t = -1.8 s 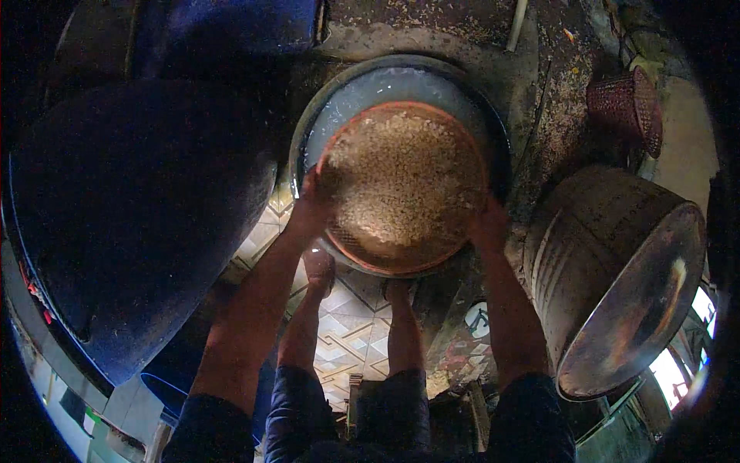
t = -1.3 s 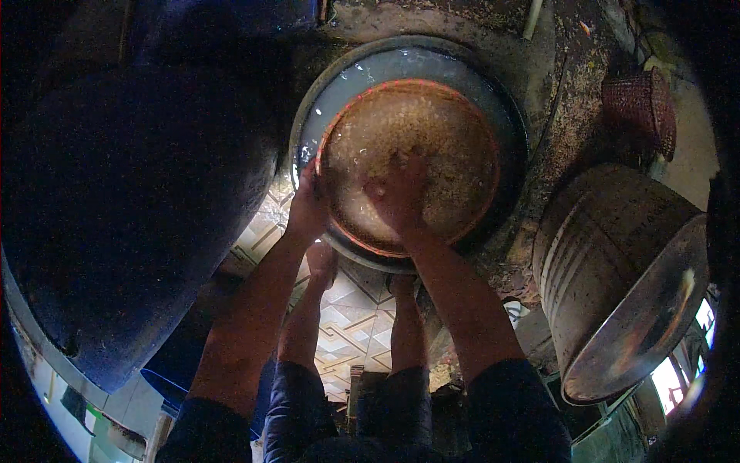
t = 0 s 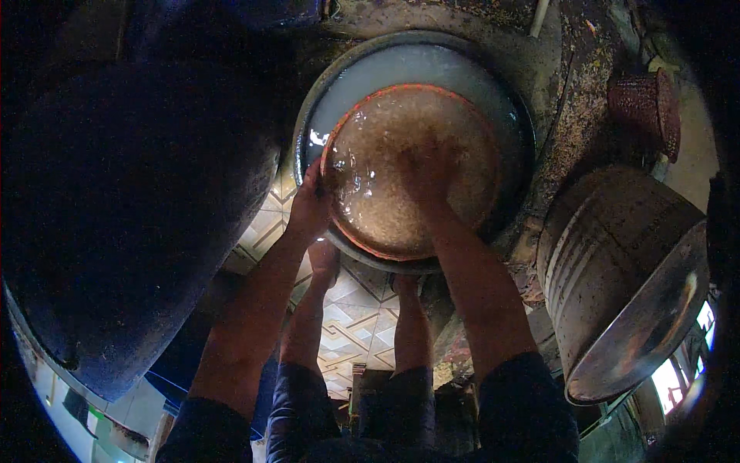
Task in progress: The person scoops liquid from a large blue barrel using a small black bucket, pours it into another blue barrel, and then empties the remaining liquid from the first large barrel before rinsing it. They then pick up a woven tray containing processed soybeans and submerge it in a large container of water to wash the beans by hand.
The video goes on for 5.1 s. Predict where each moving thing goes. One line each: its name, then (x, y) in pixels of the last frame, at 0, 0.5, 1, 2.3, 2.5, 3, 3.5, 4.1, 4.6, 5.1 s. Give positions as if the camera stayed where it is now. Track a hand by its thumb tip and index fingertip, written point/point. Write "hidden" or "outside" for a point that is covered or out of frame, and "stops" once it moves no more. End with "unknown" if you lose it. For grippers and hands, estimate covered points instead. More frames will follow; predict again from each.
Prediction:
round orange woven tray of soybeans: (412, 171) (411, 175) (408, 176) (401, 170) (423, 178) (417, 161) (412, 164) (413, 166) (412, 155) (419, 159)
left hand: (330, 181)/(330, 157) (333, 183)/(330, 158) (317, 174)/(332, 160) (326, 170)/(321, 143) (352, 190)/(337, 150) (344, 183)/(324, 157) (334, 180)/(323, 158) (338, 185)/(327, 157) (335, 167)/(327, 140) (339, 179)/(334, 144)
right hand: (402, 161)/(429, 134) (414, 232)/(422, 207) (419, 203)/(404, 208) (484, 196)/(485, 184) (501, 193)/(500, 184) (402, 160)/(431, 140) (419, 171)/(438, 144) (406, 219)/(414, 192) (360, 188)/(375, 150) (423, 151)/(438, 131)

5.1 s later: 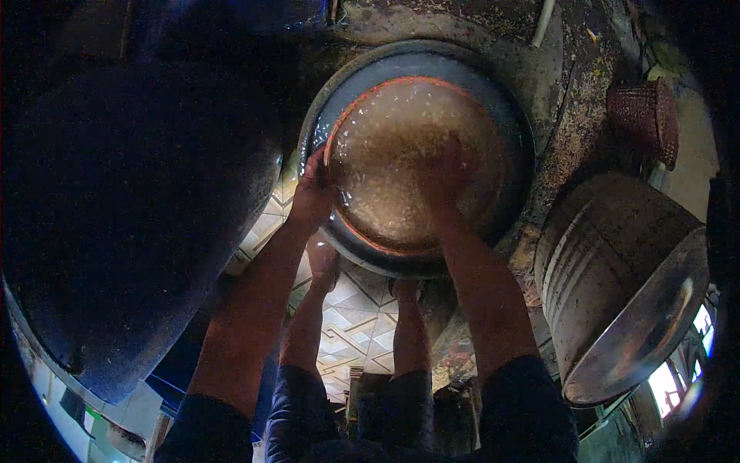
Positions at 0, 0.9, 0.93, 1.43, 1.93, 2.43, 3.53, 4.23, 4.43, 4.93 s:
round orange woven tray of soybeans: (415, 166) (407, 176) (400, 178) (403, 181) (406, 176) (422, 163) (407, 172) (406, 176) (409, 179) (402, 183)
left hand: (336, 186)/(330, 150) (327, 168)/(328, 151) (327, 170)/(325, 151) (332, 178)/(327, 150) (327, 187)/(315, 147) (336, 181)/(330, 159) (325, 182)/(328, 167) (323, 184)/(326, 169) (323, 184)/(329, 166) (313, 186)/(323, 168)
right hand: (419, 157)/(434, 137) (472, 200)/(479, 186) (467, 205)/(476, 190) (505, 206)/(492, 192) (486, 202)/(497, 191) (401, 166)/(425, 140) (407, 212)/(426, 182) (400, 238)/(415, 210) (424, 175)/(444, 158) (409, 217)/(398, 220)

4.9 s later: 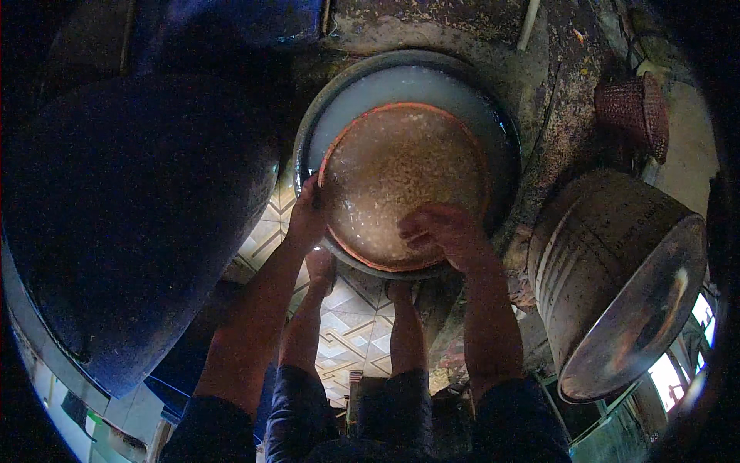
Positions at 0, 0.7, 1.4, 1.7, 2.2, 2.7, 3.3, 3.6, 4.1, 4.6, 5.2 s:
round orange woven tray of soybeans: (404, 186) (412, 188) (422, 185) (403, 187) (408, 180) (410, 181) (410, 184) (406, 186) (406, 185) (406, 186) (399, 196)
left hand: (319, 188)/(328, 172) (340, 192)/(333, 166) (353, 202)/(339, 163) (330, 188)/(324, 166) (335, 186)/(330, 162) (313, 179)/(335, 165) (336, 185)/(336, 167) (337, 187)/(334, 165) (325, 187)/(331, 168) (336, 195)/(329, 167) (332, 200)/(321, 164)
right hand: (410, 218)/(400, 221) (474, 210)/(477, 195) (491, 207)/(491, 199) (459, 199)/(478, 180) (381, 231)/(391, 197) (368, 189)/(385, 158) (388, 172)/(406, 152) (386, 242)/(400, 210) (374, 204)/(384, 182) (448, 188)/(429, 190) (462, 210)/(466, 197)

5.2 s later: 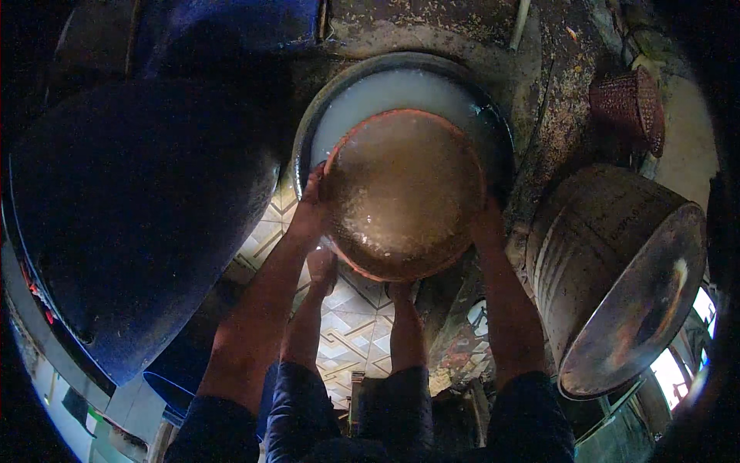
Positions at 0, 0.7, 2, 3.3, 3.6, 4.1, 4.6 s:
round orange woven tray of soybeans: (404, 194) (418, 193) (408, 181) (411, 182) (411, 184) (411, 184) (419, 189)
left hand: (337, 196)/(327, 161) (341, 179)/(338, 160) (312, 179)/(334, 162) (340, 188)/(337, 163) (317, 175)/(338, 160) (334, 179)/(335, 161) (348, 182)/(340, 155)
right hand: (466, 210)/(471, 197) (485, 211)/(489, 201) (374, 237)/(384, 199) (387, 201)/(395, 181) (474, 216)/(458, 207) (467, 195)/(488, 173) (494, 210)/(489, 200)

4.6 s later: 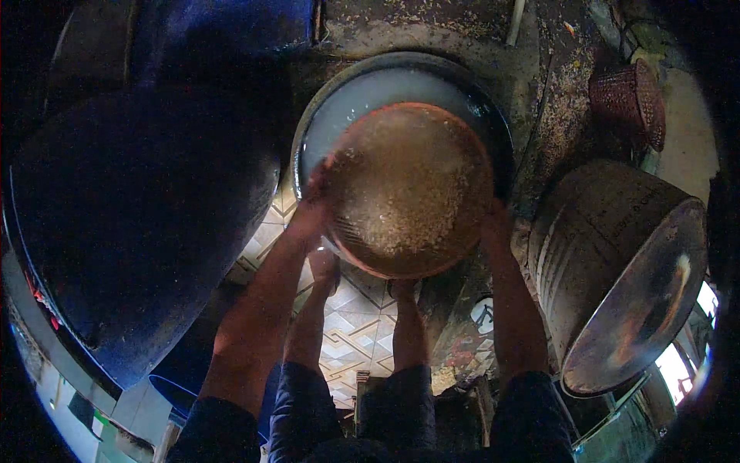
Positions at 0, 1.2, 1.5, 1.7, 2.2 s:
left hand: (337, 188)/(328, 161) (324, 184)/(329, 170) (326, 187)/(332, 169) (319, 186)/(331, 170) (324, 193)/(327, 175)
right hand: (484, 206)/(479, 198) (377, 227)/(386, 196) (401, 169)/(423, 147) (356, 181)/(375, 150) (401, 182)/(427, 157)

